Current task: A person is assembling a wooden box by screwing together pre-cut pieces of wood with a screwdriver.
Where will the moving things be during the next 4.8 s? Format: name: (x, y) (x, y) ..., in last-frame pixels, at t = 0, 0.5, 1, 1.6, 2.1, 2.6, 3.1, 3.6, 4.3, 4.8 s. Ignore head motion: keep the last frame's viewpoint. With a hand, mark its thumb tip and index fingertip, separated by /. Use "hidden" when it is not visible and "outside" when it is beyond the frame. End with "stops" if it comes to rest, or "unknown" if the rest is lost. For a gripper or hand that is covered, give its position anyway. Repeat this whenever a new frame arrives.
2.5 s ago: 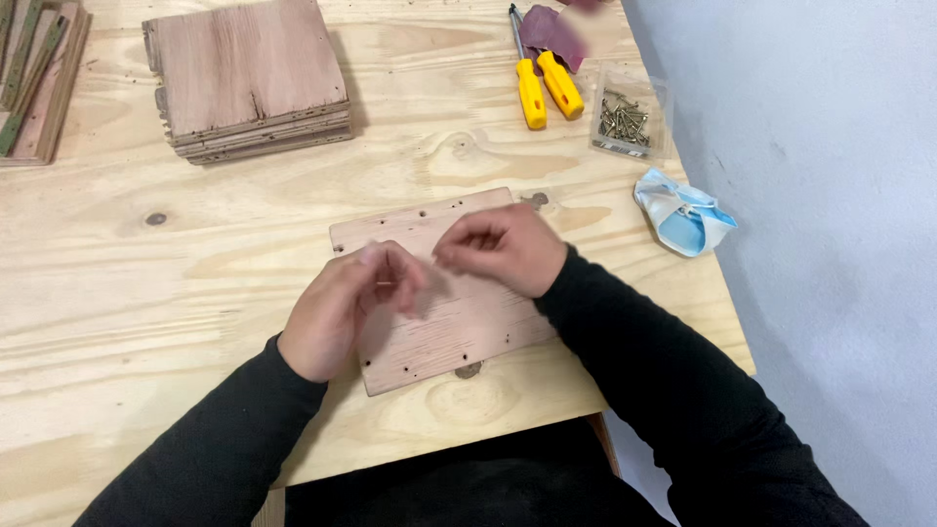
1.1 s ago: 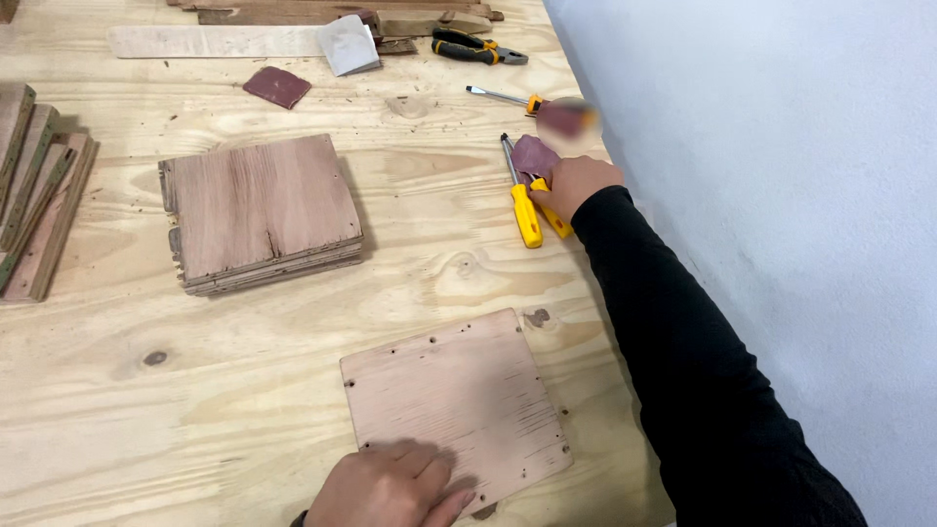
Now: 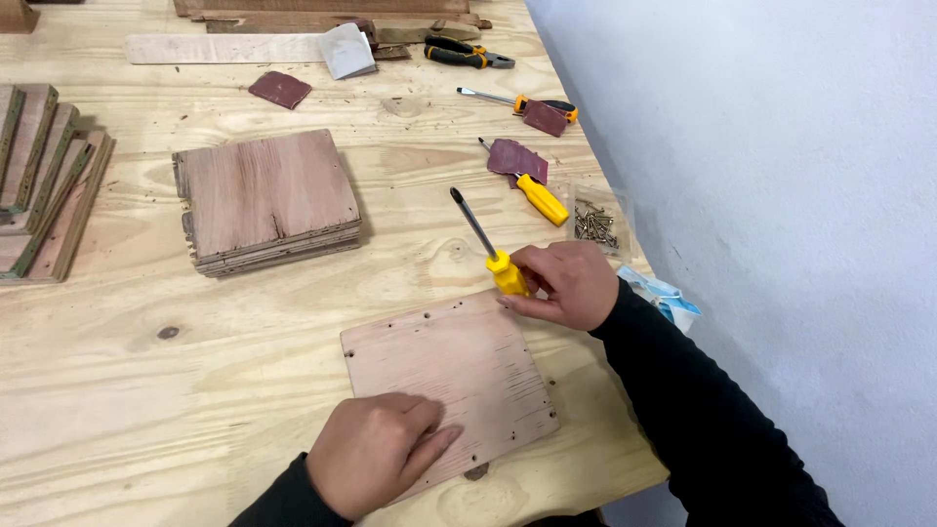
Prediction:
yellow-handled screwdriver: (495, 256) (502, 268) (511, 273) (513, 281) (532, 273) (597, 355) stops
pair of rough-edged plywood panels: (268, 193) (268, 193) (268, 193) (268, 193) (268, 193) (268, 193) (272, 188) (355, 111) (365, 167) (420, 169)
left hand: (456, 433)/(419, 440) (453, 429)/(415, 437) (453, 428)/(416, 434) (451, 427)/(414, 433) (437, 409)/(408, 417) (286, 295)/(251, 254) (229, 275)/(198, 241) (252, 272)/(218, 242) (216, 265)/(197, 247) (204, 258)/(192, 254)
right hand: (501, 301)/(515, 272) (504, 310)/(517, 285) (517, 319)/(530, 305) (529, 331)/(517, 315) (533, 301)/(572, 299) (477, 282)/(490, 266) (353, 199)/(368, 161) (431, 122)/(439, 116) (439, 148)/(451, 145) (432, 168)/(467, 133)

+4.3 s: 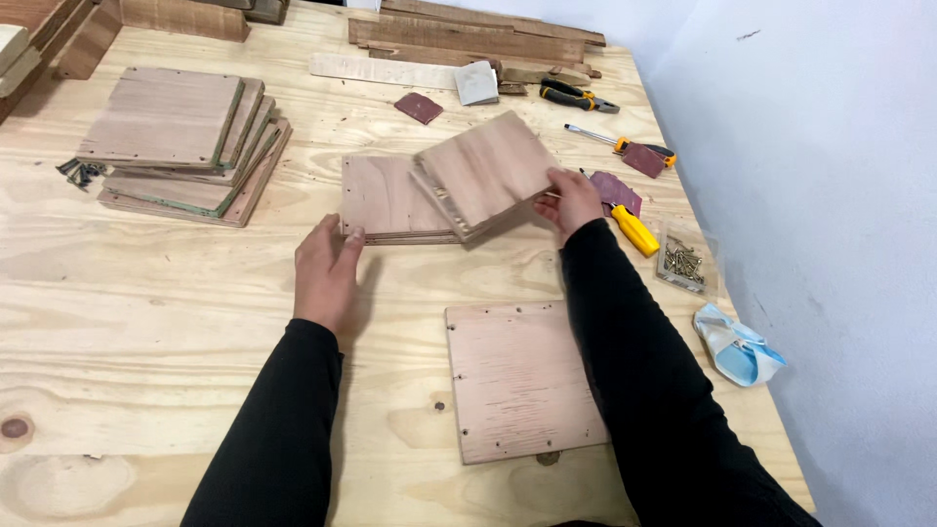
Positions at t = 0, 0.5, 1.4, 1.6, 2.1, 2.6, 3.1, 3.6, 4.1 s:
scratched plywood panel with holes: (527, 381) (527, 381) (527, 381) (527, 381) (534, 382) (524, 406) stops
pair of rough-edged plywood panels: (486, 174) (539, 173) stops
smooth plywood panel with holes: (392, 195) (392, 195) (468, 195) (526, 245) (621, 252) (536, 295) (500, 295) (498, 295) (534, 280)
left hand: (361, 232)/(344, 218) (358, 223)/(339, 223) (401, 252)/(378, 218) (454, 296)/(455, 263) (498, 384)/(491, 302) (476, 440)/(453, 306) (441, 338)/(443, 327) (435, 346)/(439, 331) (465, 443)/(455, 345)
right hand: (544, 171)/(553, 171) (536, 186)/(572, 161) (534, 242)/(540, 192) (583, 280)/(584, 241) (645, 279)/(656, 275) (590, 301)/(594, 285) (542, 308)/(538, 284) (540, 314)/(536, 289) (591, 275)/(589, 255)

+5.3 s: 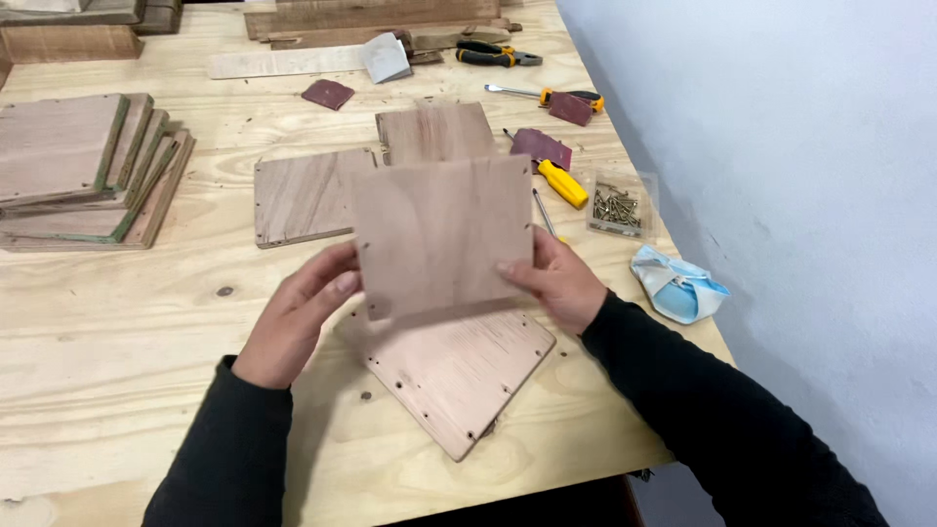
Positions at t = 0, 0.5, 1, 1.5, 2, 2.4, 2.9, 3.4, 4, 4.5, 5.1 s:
scratched plywood panel with holes: (457, 366) (457, 366) (457, 366) (457, 366) (487, 401) (501, 402) (535, 269) (506, 272) (486, 283) (453, 291) (451, 274)
smooth plywood panel with holes: (444, 237) (380, 245) (377, 241) (431, 314) (416, 327) (398, 319) (356, 313) (260, 246) (382, 356) (351, 335) (364, 332)
left hand: (369, 277)/(381, 252) (339, 288)/(330, 270) (350, 305)/(342, 314) (397, 367)/(365, 388) (385, 374)/(380, 365) (390, 377)/(383, 372) (304, 302)/(324, 259) (228, 321)/(179, 388) (295, 289)/(297, 281) (260, 271)/(258, 261) (266, 268)/(264, 257)
right hand: (508, 251)/(506, 220) (430, 248)/(422, 224) (431, 250)/(436, 233) (481, 308)/(476, 283) (504, 304)/(493, 274) (508, 299)/(496, 282) (568, 263)/(583, 224) (554, 287)/(560, 240) (514, 340)/(516, 273) (484, 375)/(475, 289) (462, 354)/(473, 271)

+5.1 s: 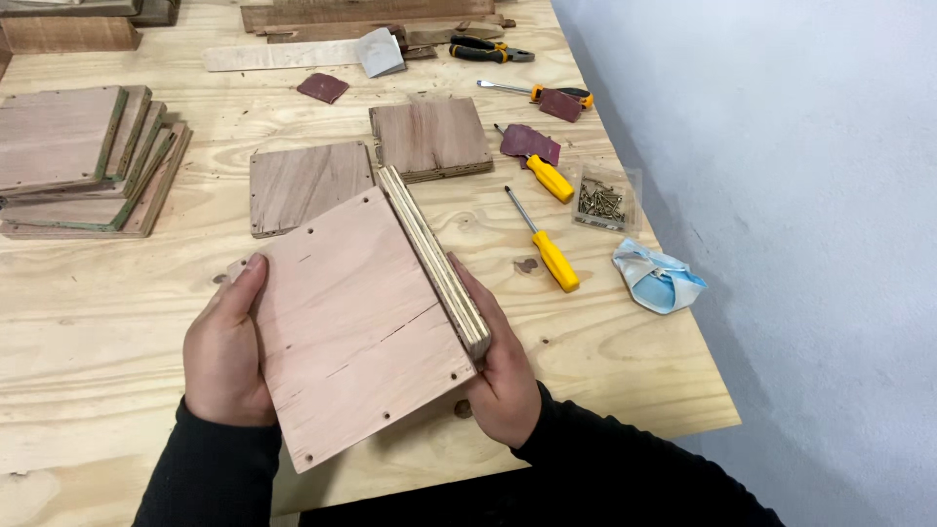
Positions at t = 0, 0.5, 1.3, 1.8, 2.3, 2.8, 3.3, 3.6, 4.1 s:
scratched plywood panel with holes: (436, 271) (414, 278) (413, 261) (422, 257) (417, 257) (401, 267) stops
smooth plywood panel with holes: (356, 325) (327, 329) (306, 288) (313, 279) (305, 272) (292, 274) (290, 271) (280, 274) (281, 278)
left hand: (262, 264)/(260, 253) (231, 263)/(235, 257) (240, 210)/(246, 201) (250, 222)/(259, 214) (255, 255)/(249, 253) (240, 256)/(244, 252) (233, 256)/(248, 245) (223, 259)/(233, 252) (225, 262)/(237, 255)
right hand: (447, 346)/(458, 268) (443, 366)/(436, 280) (401, 366)/(403, 280) (391, 375)/(407, 326) (384, 371)/(403, 311) (414, 363)/(419, 261) (449, 347)/(444, 271) (597, 205)/(600, 197) (589, 195)/(592, 193)

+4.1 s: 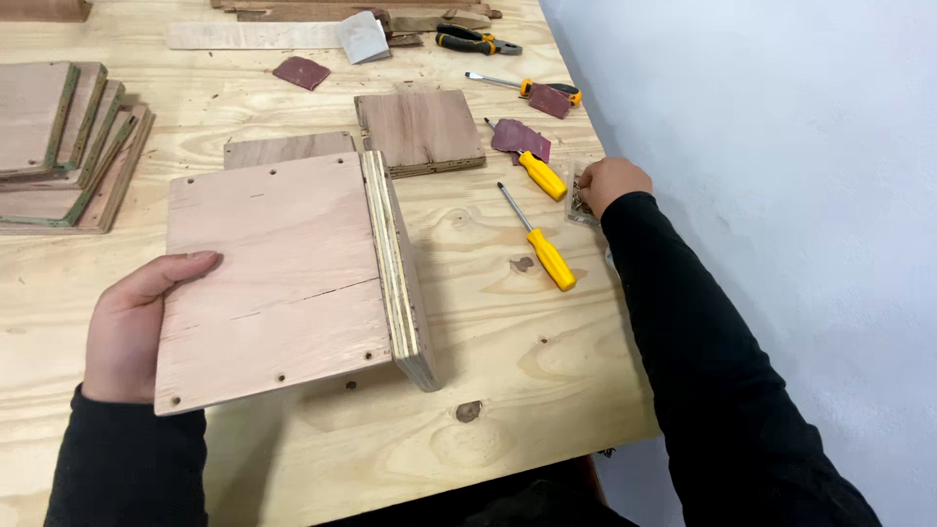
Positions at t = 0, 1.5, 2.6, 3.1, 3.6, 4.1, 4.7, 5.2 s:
smooth plywood panel with holes: (272, 278) (281, 272) (280, 270) (285, 275) (284, 276) (285, 276) (285, 269) (285, 264)
brass screw: hidden (436, 302) (431, 323) (427, 325) (421, 324) (420, 326) (431, 323) (430, 323)
left hand: (209, 261)/(223, 253) (217, 257)/(235, 243) (215, 257)/(237, 240) (223, 260)/(237, 250) (222, 264)/(243, 249) (223, 264)/(225, 260) (222, 254)/(232, 242) (227, 244)/(240, 238)
right hand: (579, 191)/(581, 189) (436, 311)/(441, 299) (434, 329)/(431, 324) (433, 327)/(435, 331) (440, 322)/(426, 329) (435, 316)/(442, 342) (435, 333)/(436, 333) (441, 322)/(441, 336)

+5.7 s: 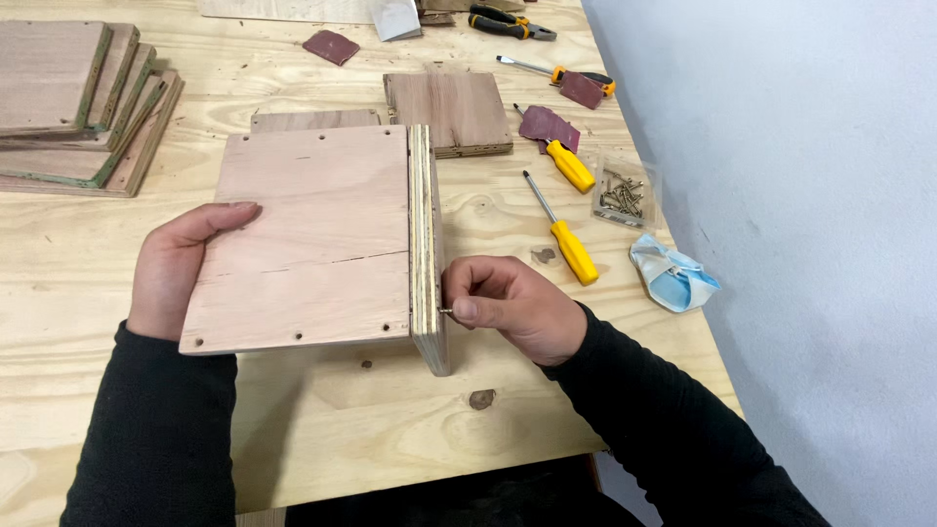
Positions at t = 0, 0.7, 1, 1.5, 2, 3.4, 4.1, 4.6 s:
brass screw: hidden hidden hidden (575, 151) (464, 151) (436, 156) (433, 156) hidden
left hand: (251, 211)/(255, 206) (248, 211)/(265, 203) (250, 213)/(270, 204) (264, 212)/(272, 203) (263, 215)/(283, 205) (246, 221)/(256, 211) (244, 217)/(255, 210) (250, 219)/(279, 199)
right hand: (452, 310)/(467, 316) (596, 185)/(600, 189) (605, 183)/(614, 188) (578, 155)/(585, 153) (477, 153)/(482, 151) (439, 157)/(421, 127) (434, 154)/(415, 129) (432, 145)/(411, 133)

